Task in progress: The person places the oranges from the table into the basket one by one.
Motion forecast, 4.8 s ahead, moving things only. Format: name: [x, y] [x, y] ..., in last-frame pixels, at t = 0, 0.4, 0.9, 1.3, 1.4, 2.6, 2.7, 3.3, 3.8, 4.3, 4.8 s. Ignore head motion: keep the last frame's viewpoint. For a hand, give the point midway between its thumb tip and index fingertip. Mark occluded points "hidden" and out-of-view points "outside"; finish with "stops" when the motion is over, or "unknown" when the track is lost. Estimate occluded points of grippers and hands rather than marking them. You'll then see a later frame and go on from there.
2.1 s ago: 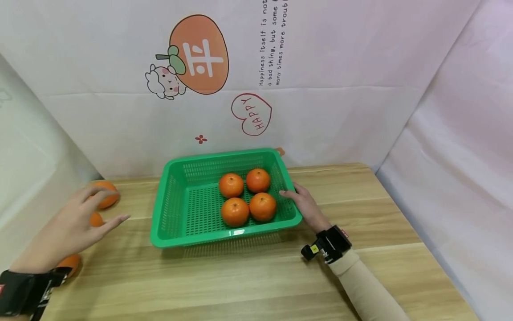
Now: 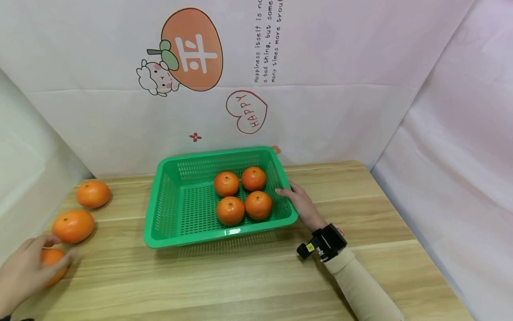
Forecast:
orange: [49, 266] [50, 265] [50, 265] [51, 264] [51, 264] [55, 255] [56, 254] [77, 241] [103, 230] [119, 221] [135, 207]
left hand: [71, 245] [74, 254] [74, 257] [72, 258] [71, 258] [76, 250] [76, 247] [103, 237] [127, 227] [141, 220] [159, 205]

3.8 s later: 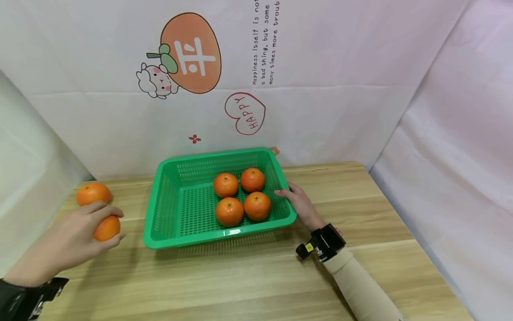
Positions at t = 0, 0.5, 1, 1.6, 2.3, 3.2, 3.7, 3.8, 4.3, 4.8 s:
orange: [103, 229] [118, 220] [135, 206] [162, 194] [184, 184] [200, 182] [201, 186] stops
left hand: [127, 228] [141, 220] [159, 206] [183, 195] [203, 189] [219, 187] stops

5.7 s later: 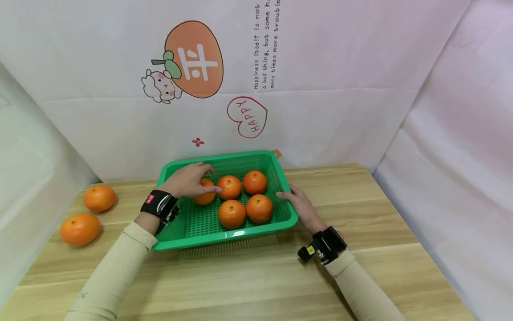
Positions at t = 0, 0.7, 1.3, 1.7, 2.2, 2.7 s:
left hand: [222, 183] [219, 176] [209, 170] [193, 166] [166, 163] [137, 169]

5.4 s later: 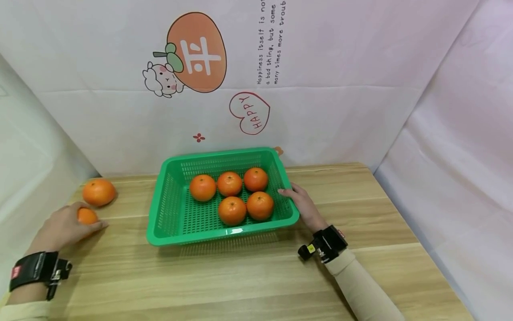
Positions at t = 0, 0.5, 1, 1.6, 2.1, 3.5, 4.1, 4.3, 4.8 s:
orange: hidden hidden [79, 216] [93, 204] [116, 195] [195, 188] [204, 191] [204, 194] [203, 207]

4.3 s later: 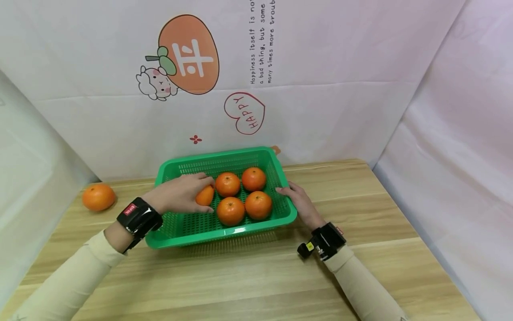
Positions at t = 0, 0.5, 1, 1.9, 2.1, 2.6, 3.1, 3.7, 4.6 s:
orange: [201, 195] [201, 208] [200, 216] [190, 222] stops
left hand: [219, 201] [218, 214] [217, 221] [213, 221] [215, 218] [217, 200] [203, 183] [176, 168] [137, 163]

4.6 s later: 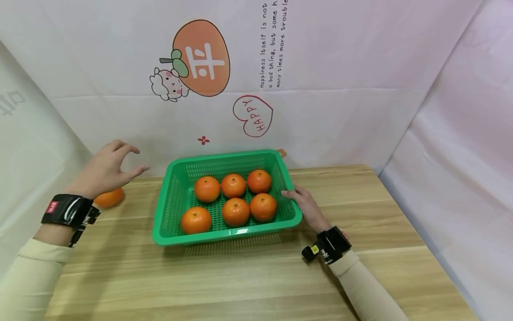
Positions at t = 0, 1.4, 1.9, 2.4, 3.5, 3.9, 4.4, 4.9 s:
orange: [108, 194] [108, 194] [108, 194] [112, 192] [112, 192] [112, 191] [122, 183] [143, 174]
left hand: [147, 162] [123, 179] [126, 183] [128, 188] [128, 190] [129, 189] [139, 182] [160, 175]

